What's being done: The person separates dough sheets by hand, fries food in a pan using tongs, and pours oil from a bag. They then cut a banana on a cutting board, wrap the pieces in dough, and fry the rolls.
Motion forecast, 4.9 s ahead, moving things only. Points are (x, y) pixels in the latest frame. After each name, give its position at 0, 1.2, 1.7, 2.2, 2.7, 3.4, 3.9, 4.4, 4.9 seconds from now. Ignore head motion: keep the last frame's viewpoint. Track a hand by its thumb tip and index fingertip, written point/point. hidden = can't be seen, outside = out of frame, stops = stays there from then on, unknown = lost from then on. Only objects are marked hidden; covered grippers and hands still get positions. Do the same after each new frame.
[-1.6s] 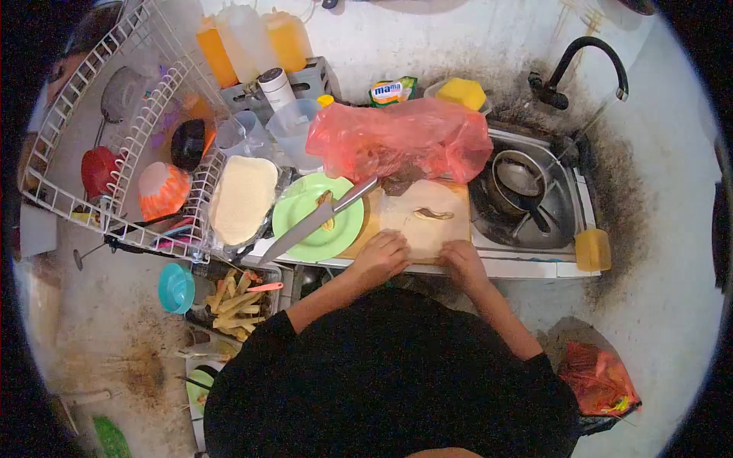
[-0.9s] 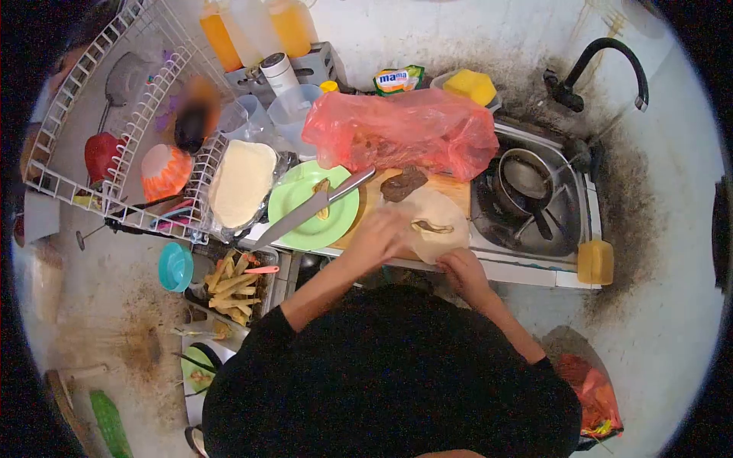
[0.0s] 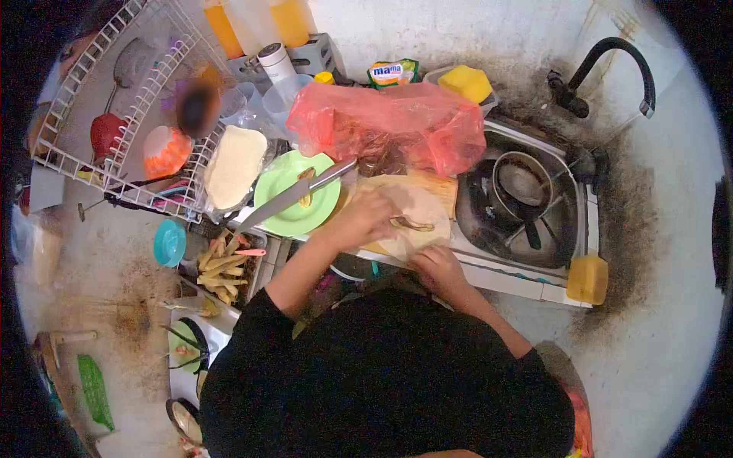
thin dough wrapper with banana filling: (412, 223) (401, 216) (402, 218) (401, 212) (400, 213) (401, 205) (404, 206) (409, 206) (403, 214)
left hand: (392, 237)/(402, 210) (371, 244)/(378, 237) (362, 249)/(367, 239) (367, 229)/(368, 221) (370, 238)/(374, 230) (376, 212)/(375, 207) (385, 229)/(406, 220) (393, 230)/(399, 214) (383, 235)/(389, 224)
right hand: (417, 270)/(413, 261) (414, 259)/(417, 251) (417, 260)/(427, 258) (426, 240)/(433, 237) (421, 254)/(421, 245) (434, 223)/(438, 222) (426, 239)/(414, 224) (419, 239)/(415, 223) (421, 243)/(418, 231)

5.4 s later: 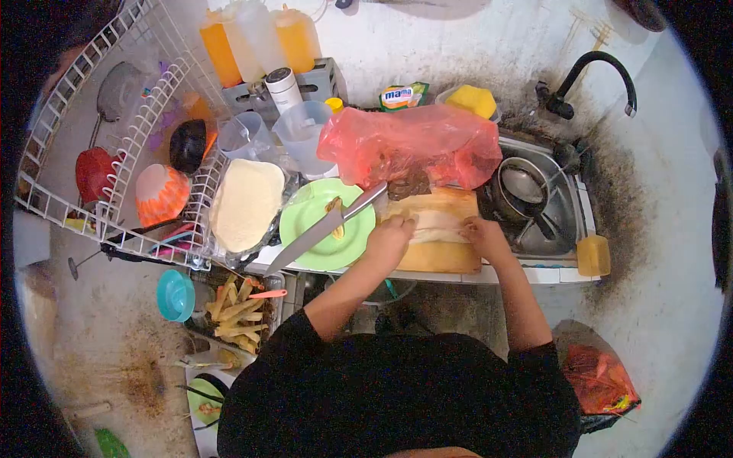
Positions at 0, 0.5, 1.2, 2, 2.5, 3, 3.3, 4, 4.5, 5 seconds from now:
black kitchen tongs: (204, 401) (204, 401) (204, 401) (204, 401) (204, 401) (204, 401) (204, 401) (213, 410) (205, 409) outside
left hand: (406, 237)/(413, 220) (431, 249)/(439, 230) (429, 227)/(429, 220) (424, 224)/(432, 211) (383, 260)/(386, 243) (288, 425)/(306, 416) outside outside outside outside
right hand: (463, 234)/(465, 222) (459, 250)/(454, 234) (454, 229)/(453, 222) (458, 227)/(452, 215) (411, 265)/(413, 265) (316, 428)/(301, 429) (257, 439)/(250, 435) (229, 415)/(209, 393) (225, 416)/(210, 398) outside

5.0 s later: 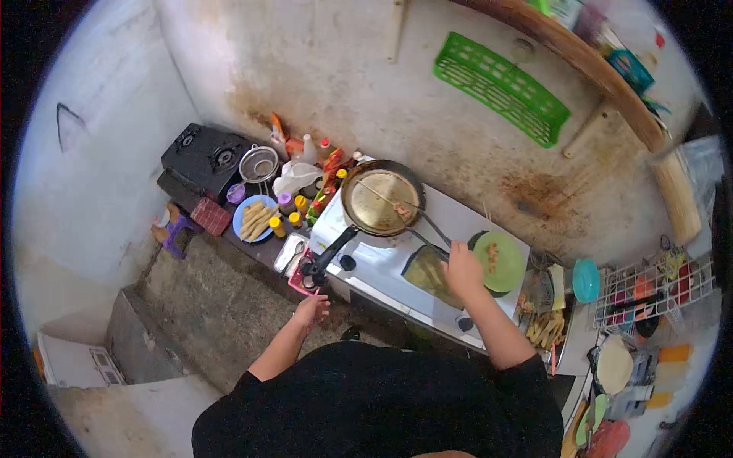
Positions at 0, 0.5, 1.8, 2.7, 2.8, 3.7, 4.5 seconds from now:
black kitchen tongs: (433, 236) (407, 229) (399, 232) (398, 226) (398, 224) (418, 227) (409, 236)
wooden skewer with meat pieces: (391, 203) (389, 199) (383, 195) (379, 193) stops
left hand: (323, 296)/(326, 298) (289, 301)/(293, 302) (282, 309)/(285, 310) (282, 312)/(285, 313) (283, 312)/(285, 314) (284, 312)/(286, 313) (291, 309)/(294, 310)
right hand: (444, 265)/(455, 244) (420, 247)/(428, 256) (408, 248)/(412, 256) (404, 250)/(418, 242) (405, 251)/(418, 241) (433, 239)/(444, 243) (421, 262)/(428, 243)

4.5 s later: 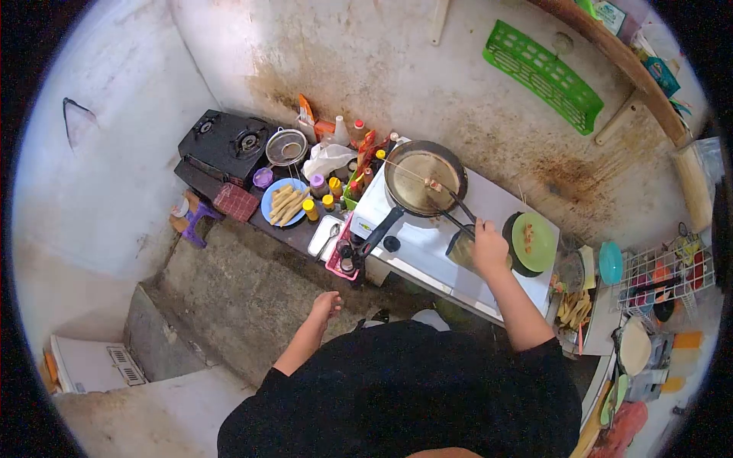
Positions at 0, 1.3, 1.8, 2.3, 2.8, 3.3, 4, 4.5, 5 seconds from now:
black kitchen tongs: (460, 215) (456, 189) (464, 200) (467, 194) (452, 178) (464, 175) (468, 193) (455, 203) (463, 207)
wooden skewer with meat pieces: (421, 179) (413, 174) (430, 185) (436, 187) (437, 190) (442, 165) (434, 178) (424, 177) (427, 178)
left hand: (336, 293)/(338, 294) (333, 294)/(335, 294) (326, 299)/(329, 300) (327, 296)/(330, 298) (326, 298)/(330, 299) (317, 305)/(320, 307) (331, 295)/(333, 299) (321, 305)/(323, 306) (323, 303)/(325, 305)
right hand: (474, 241)/(480, 222) (473, 209)/(478, 201) (485, 220)/(493, 210) (493, 210)/(492, 193) (481, 163)/(474, 155) (488, 189)/(486, 179) (487, 214)/(489, 196) (469, 216)/(479, 223) (476, 218)/(483, 229)

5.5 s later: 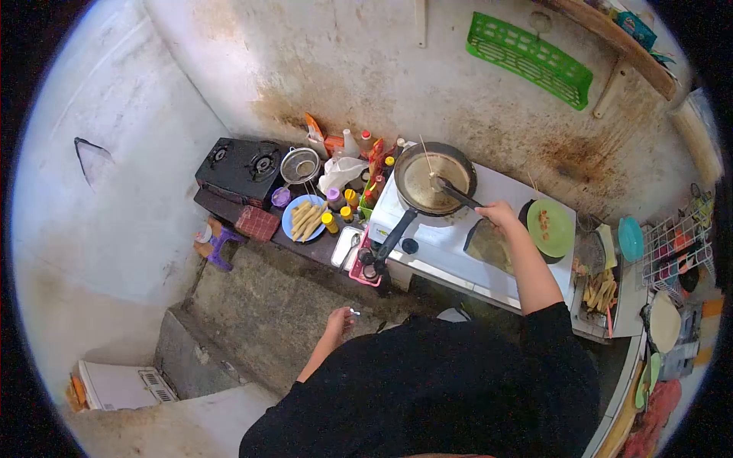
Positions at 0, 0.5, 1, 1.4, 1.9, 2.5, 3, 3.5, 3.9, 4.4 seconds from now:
black kitchen tongs: (460, 196) (475, 192) (470, 204) (475, 195) (466, 211) (452, 213) (481, 203) (475, 191) (487, 195) (554, 221)
wooden skewer with meat pieces: (432, 172) (445, 173) (441, 180) (441, 179) (432, 188) (430, 188) (438, 190) (437, 176) stops
left hand: (348, 308)/(350, 310) (346, 310)/(349, 313) (347, 310)/(350, 311) (350, 308)/(352, 310) (350, 308)/(352, 310) (352, 305)/(354, 308) (350, 306)/(352, 306) (348, 308)/(351, 312) (348, 309)/(350, 313) (367, 303)/(367, 305)
right hand: (476, 210)/(484, 216) (490, 209)/(489, 196) (490, 224)/(490, 205) (492, 220)/(496, 202) (488, 241)/(487, 225) (475, 242)/(473, 223) (501, 224)/(508, 208) (493, 209)/(500, 196) (499, 217)/(507, 204) (545, 248)/(553, 249)

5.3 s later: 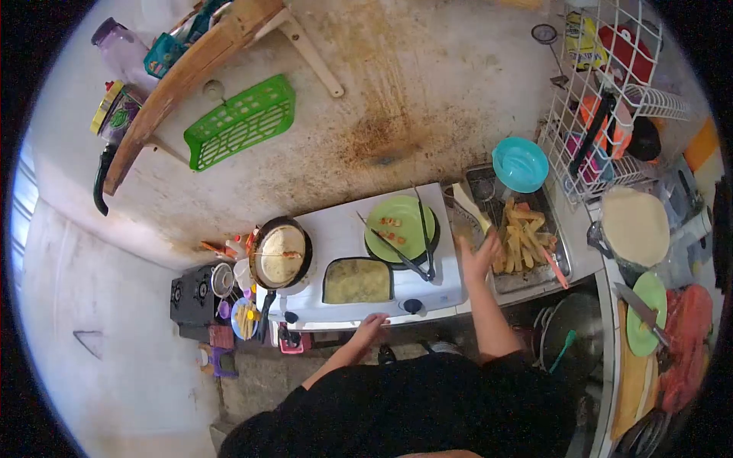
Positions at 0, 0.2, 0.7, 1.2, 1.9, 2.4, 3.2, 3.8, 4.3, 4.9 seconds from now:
clear plastic cooking oil pouch: (468, 219) (469, 212) (356, 264) (283, 276) (295, 271) (285, 271) (259, 276) (247, 258) (389, 256) (469, 212)
left hand: (384, 315)/(387, 316) (407, 308)/(410, 306) (366, 310)/(367, 290) (289, 304)/(310, 292) (274, 306)/(300, 297) (266, 305)/(287, 297) (294, 317)/(315, 313) (287, 341)/(302, 337) (286, 343)/(300, 339) (330, 328)/(345, 322)
right hand: (466, 237)/(489, 229) (484, 221)/(483, 225) (378, 243)/(372, 239) (265, 247)/(272, 246) (268, 246)/(274, 243) (257, 246)/(264, 244) (245, 251)/(256, 252) (246, 245)/(253, 248) (422, 247)/(416, 251) (484, 209)/(483, 210)

